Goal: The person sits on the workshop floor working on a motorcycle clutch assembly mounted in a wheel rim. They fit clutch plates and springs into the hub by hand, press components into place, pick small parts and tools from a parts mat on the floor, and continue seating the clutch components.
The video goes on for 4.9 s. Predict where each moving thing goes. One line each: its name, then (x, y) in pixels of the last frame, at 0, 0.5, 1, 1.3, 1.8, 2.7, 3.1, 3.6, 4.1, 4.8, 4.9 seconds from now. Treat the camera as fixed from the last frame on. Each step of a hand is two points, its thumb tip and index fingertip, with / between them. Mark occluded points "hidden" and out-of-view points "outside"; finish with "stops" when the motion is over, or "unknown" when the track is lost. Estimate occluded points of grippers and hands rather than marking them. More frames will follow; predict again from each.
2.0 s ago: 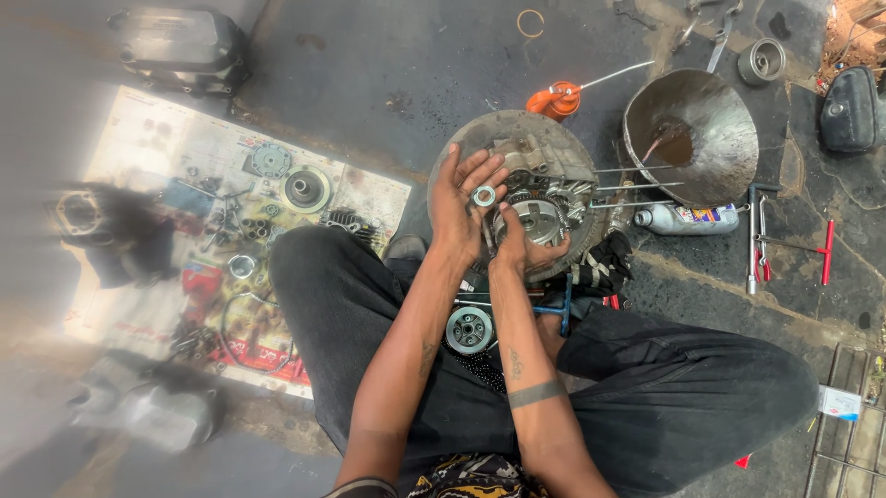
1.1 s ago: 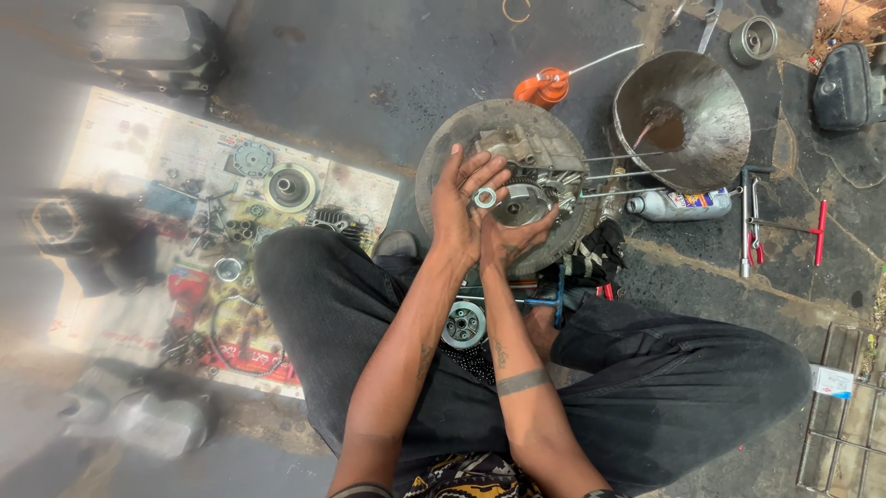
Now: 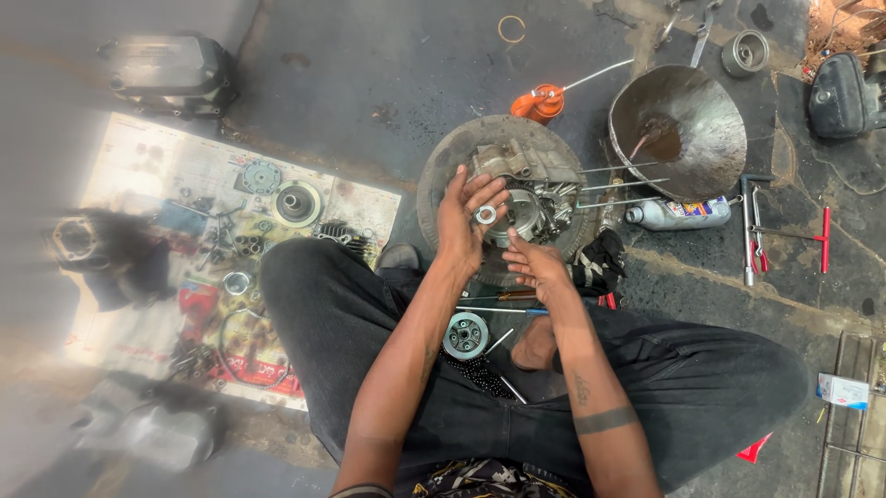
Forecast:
small silver washer: (486, 214) (520, 253) (519, 257) (519, 260) (518, 264) (516, 240) (517, 234) (517, 235) hidden hidden hidden
left hand: (460, 171)/(489, 177) (510, 203)/(533, 217) (495, 212)/(525, 234) (493, 211)/(527, 237) (510, 220)/(536, 238) (458, 185)/(486, 194) (473, 180)/(495, 190) (475, 182)/(496, 191) (478, 183)/(497, 193) stops
right hand: (513, 232)/(513, 247) (529, 267)/(530, 244) (512, 279)/(512, 268) (509, 274)/(511, 266) (520, 277)/(524, 248) (508, 247)/(514, 229) (506, 229)/(517, 213) stops

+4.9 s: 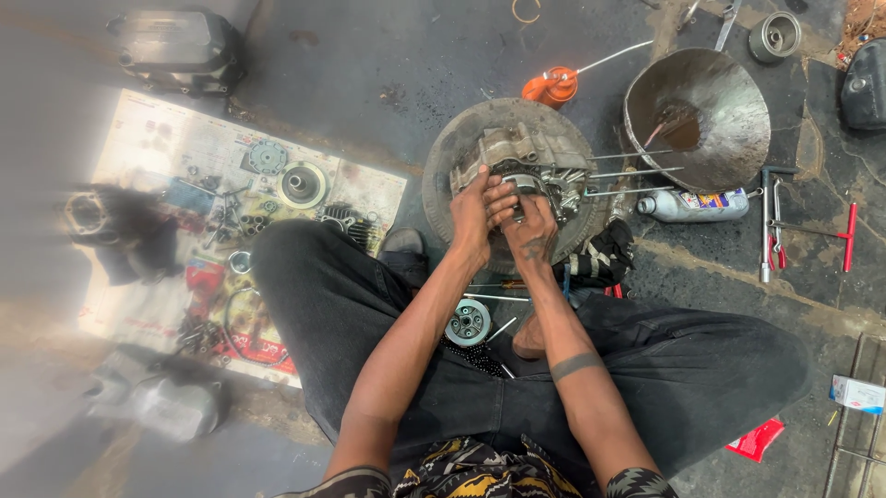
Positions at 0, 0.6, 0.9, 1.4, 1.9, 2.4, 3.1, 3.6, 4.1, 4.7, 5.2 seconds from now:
left hand: (484, 169)/(501, 179) (474, 177)/(506, 193) (476, 185)/(502, 201) (494, 208)/(502, 210) (507, 219)/(507, 206) (505, 218)/(503, 209) (504, 221)/(502, 208) (505, 219)/(503, 206) (506, 219)/(505, 206) (505, 213)/(503, 210) (482, 199)/(499, 209)
right hand: (508, 210)/(518, 194) (514, 210)/(518, 199) (493, 231)/(492, 220) (526, 210)/(528, 202) (517, 217)/(519, 203) (518, 211)/(519, 205) (519, 210)/(521, 197) (516, 217)/(518, 198) (511, 218)/(516, 199) (515, 221)/(523, 202) (493, 244)/(490, 233)

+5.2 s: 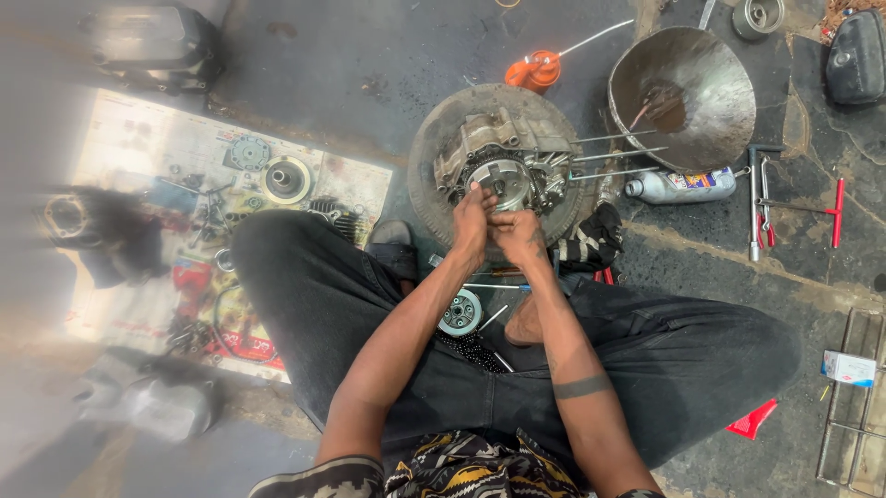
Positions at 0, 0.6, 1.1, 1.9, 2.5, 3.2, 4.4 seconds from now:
left hand: (474, 184)/(492, 193) (474, 185)/(491, 188) (492, 206)/(491, 204) (494, 202)/(492, 192) (494, 204)/(493, 194) (497, 208)/(497, 190) (487, 201)/(489, 188)
right hand: (487, 229)/(484, 218) (491, 217)/(489, 208) (503, 211)/(500, 201) (497, 209)/(515, 200) (499, 206)/(509, 195) (507, 207)/(509, 194) (506, 190)/(513, 185)

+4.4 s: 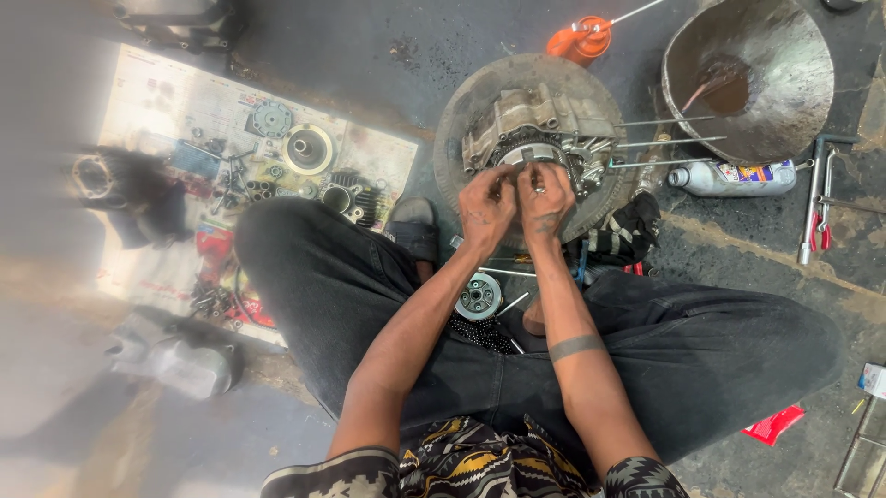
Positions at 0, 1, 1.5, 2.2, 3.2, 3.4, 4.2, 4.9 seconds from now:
round metal clutch basket: (532, 165) (532, 165) (532, 165) (520, 149) (526, 156) (525, 155) (529, 149) (529, 149)
left hand: (505, 180)/(508, 166) (393, 154)/(391, 157) (387, 151)/(391, 158) (481, 118)/(467, 108) (504, 107)/(498, 97) (506, 111)/(499, 101) (512, 152)/(505, 157) (507, 104)/(490, 106)
right hand: (527, 169)/(535, 163) (520, 183)/(529, 190) (518, 172)/(533, 173) (508, 183)/(559, 139) (495, 181)/(535, 128) (493, 179)/(532, 127) (508, 178)/(518, 150) (514, 157)/(528, 143)

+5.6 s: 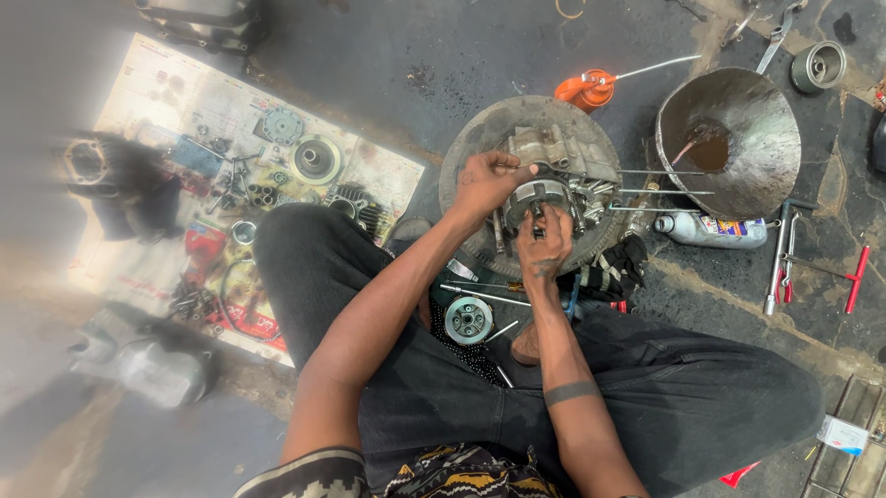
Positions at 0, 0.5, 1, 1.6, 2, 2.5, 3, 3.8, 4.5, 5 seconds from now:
black dotted rag: (475, 358) (475, 358) (475, 358) (475, 358) (475, 358) hidden hidden (637, 352) (624, 376) (567, 357)
left hand: (535, 172)/(516, 168) (534, 176)/(517, 171) (533, 185)/(515, 178) (530, 203)/(508, 190) (562, 250)/(547, 224) (589, 288)/(601, 261) (585, 226)/(587, 207) (629, 315)/(621, 310) (592, 337)/(605, 318) (542, 308)/(539, 304)
right hand: (529, 216)/(542, 204) (529, 214)/(543, 202) (529, 215)/(542, 203) (530, 238)/(550, 227) (613, 296)/(621, 297) (561, 321)/(569, 320) (562, 245)/(555, 239) (646, 313)/(647, 298) (598, 331)/(594, 325) (559, 325)/(558, 320)

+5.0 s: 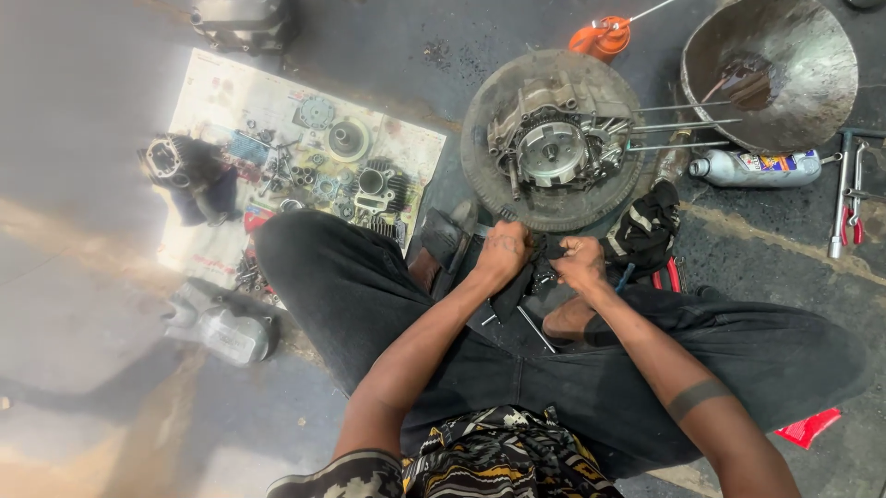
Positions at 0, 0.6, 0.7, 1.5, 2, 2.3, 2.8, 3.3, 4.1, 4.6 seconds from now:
round clutch hub and plate pack: (422, 267) (422, 267) (422, 267) (504, 256) (505, 272) (537, 277) (597, 201) (577, 141) (577, 129) (590, 148)
black dotted rag: (522, 279) (497, 322) (484, 326) stops
left hand: (524, 244)/(523, 241) (478, 315)/(471, 312) (473, 322)/(461, 321) (493, 289)/(494, 290) (492, 283)/(491, 285) (528, 268)/(523, 270) (547, 197)/(550, 188) (536, 177)/(535, 171) (537, 170)/(537, 164) (536, 167)/(537, 155)
right hand: (546, 262)/(546, 257) (520, 321)/(520, 304) (520, 301)/(516, 292) (508, 289)/(513, 284) (508, 291)/(514, 280) (536, 270)/(541, 259) (581, 197)/(593, 200) (568, 176)/(575, 172) (563, 176)/(571, 170) (565, 174)/(574, 176)

